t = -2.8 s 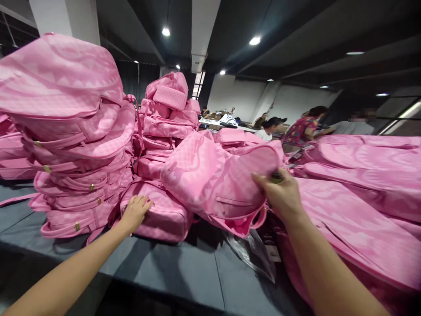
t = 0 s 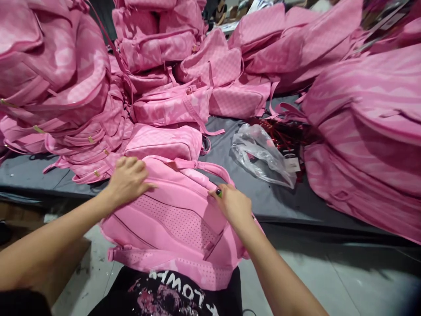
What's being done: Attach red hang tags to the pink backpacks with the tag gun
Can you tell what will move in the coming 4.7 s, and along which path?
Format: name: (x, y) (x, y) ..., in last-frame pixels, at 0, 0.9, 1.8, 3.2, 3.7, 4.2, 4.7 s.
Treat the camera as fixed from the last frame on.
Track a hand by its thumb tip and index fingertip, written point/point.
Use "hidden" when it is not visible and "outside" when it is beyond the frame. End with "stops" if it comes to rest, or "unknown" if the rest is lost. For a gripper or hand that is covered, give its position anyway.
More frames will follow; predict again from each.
pink patterned backpack: (176, 221) (183, 207) (177, 206) (183, 208) (174, 194) (175, 229) (169, 223)
green marker pen: (218, 192) (260, 197) (243, 196) (249, 200) (224, 207) (197, 215) (175, 219)
left hand: (161, 186)/(151, 179) (205, 195)/(208, 195) (206, 197)/(206, 197) (209, 200)/(208, 198) (204, 195)/(203, 195) (171, 182)/(175, 164) (168, 192)/(180, 161)
right hand: (210, 190)/(217, 192) (234, 194)/(241, 195) (225, 190)/(228, 194) (226, 193)/(231, 195) unknown

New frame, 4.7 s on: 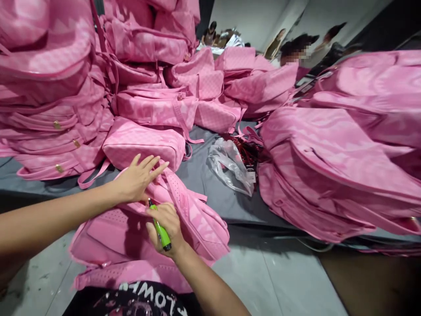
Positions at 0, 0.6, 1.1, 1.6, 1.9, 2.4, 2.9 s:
pink patterned backpack: (150, 230) (153, 225) (154, 221) (157, 221) (155, 220) (151, 219) (149, 219)
green marker pen: (160, 226) (167, 209) (165, 204) (168, 204) (162, 205) stops
left hand: (150, 196)/(166, 166) (155, 194)/(168, 166) (153, 188)/(165, 166) (151, 184)/(165, 165) (152, 185)/(164, 165) (151, 184)/(164, 165) (151, 182)/(163, 165)
right hand: (150, 224)/(146, 212) (161, 208)/(157, 200) (157, 203)/(157, 200) (159, 204)/(159, 198) (157, 203)/(154, 197) stops

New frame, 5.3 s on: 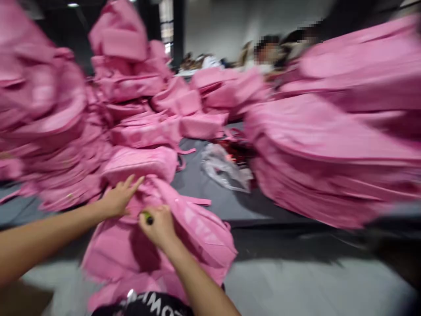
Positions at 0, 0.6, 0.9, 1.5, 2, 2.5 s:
pink patterned backpack: (155, 241) (164, 239) (164, 236) (152, 230) (150, 231) (147, 229)
green marker pen: (148, 217) (147, 217) (146, 215) (133, 214) stops
left hand: (134, 209)/(146, 180) (119, 209)/(127, 178) (121, 205)/(130, 178) stops
right hand: (141, 220)/(139, 221) (141, 216)/(140, 213) (139, 214)/(138, 211) (128, 214)/(128, 209) stops

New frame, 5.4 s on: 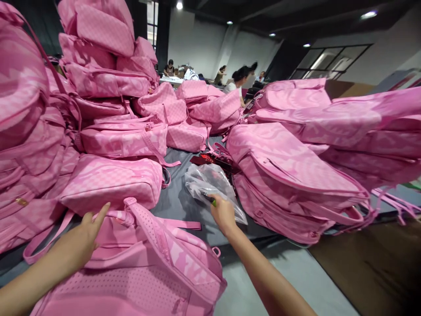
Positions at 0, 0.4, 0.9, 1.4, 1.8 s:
pink patterned backpack: (135, 268) (120, 311) outside (124, 298) (135, 271)
green marker pen: (214, 203) (184, 271) (168, 244) (119, 253) (107, 252)
small black card tag: hidden (164, 257) (145, 237) hidden hidden
left hand: (92, 236)/(105, 206) (158, 255)/(155, 246) (95, 259)/(95, 238) (84, 268)/(75, 242) (83, 265)/(73, 240)
right hand: (213, 205)/(206, 198) (174, 252)/(158, 242) (153, 238)/(149, 240) (113, 255)/(116, 255) (106, 254)/(108, 249)

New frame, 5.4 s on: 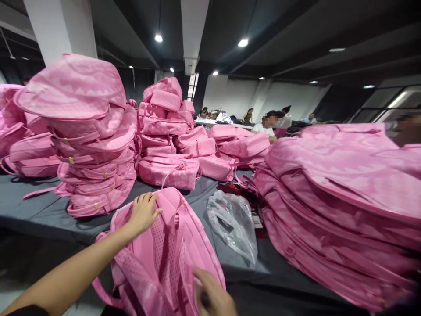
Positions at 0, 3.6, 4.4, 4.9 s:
pink patterned backpack: (164, 255) (157, 226) (155, 227) (154, 229)
green marker pen: hidden (230, 276) (214, 249) (213, 246)
left hand: (159, 209)/(157, 197) (188, 232)/(187, 233) (190, 237)/(188, 238) (188, 235)/(187, 237)

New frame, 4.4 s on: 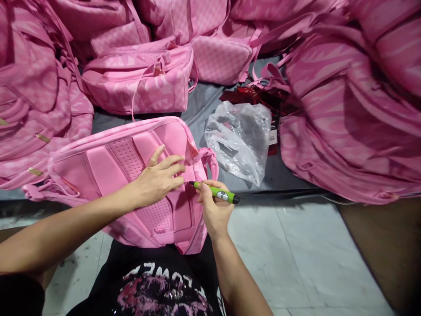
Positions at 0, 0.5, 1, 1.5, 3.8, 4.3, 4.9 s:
pink patterned backpack: (128, 183) (129, 184) (132, 178) (138, 179) (156, 188) (145, 199) (168, 214)
green marker pen: (214, 191) (213, 189) (217, 185) (213, 183) hidden hidden (174, 160)
left hand: (180, 182)/(179, 182) (178, 180)/(178, 181) (179, 180)/(177, 178) (179, 179)/(176, 177) (162, 159)/(171, 128) (146, 167)/(164, 144) (153, 168)/(151, 138)
right hand: (202, 182)/(202, 183) (202, 180)/(203, 181) (207, 177)/(204, 180) (207, 175)/(204, 178) unknown

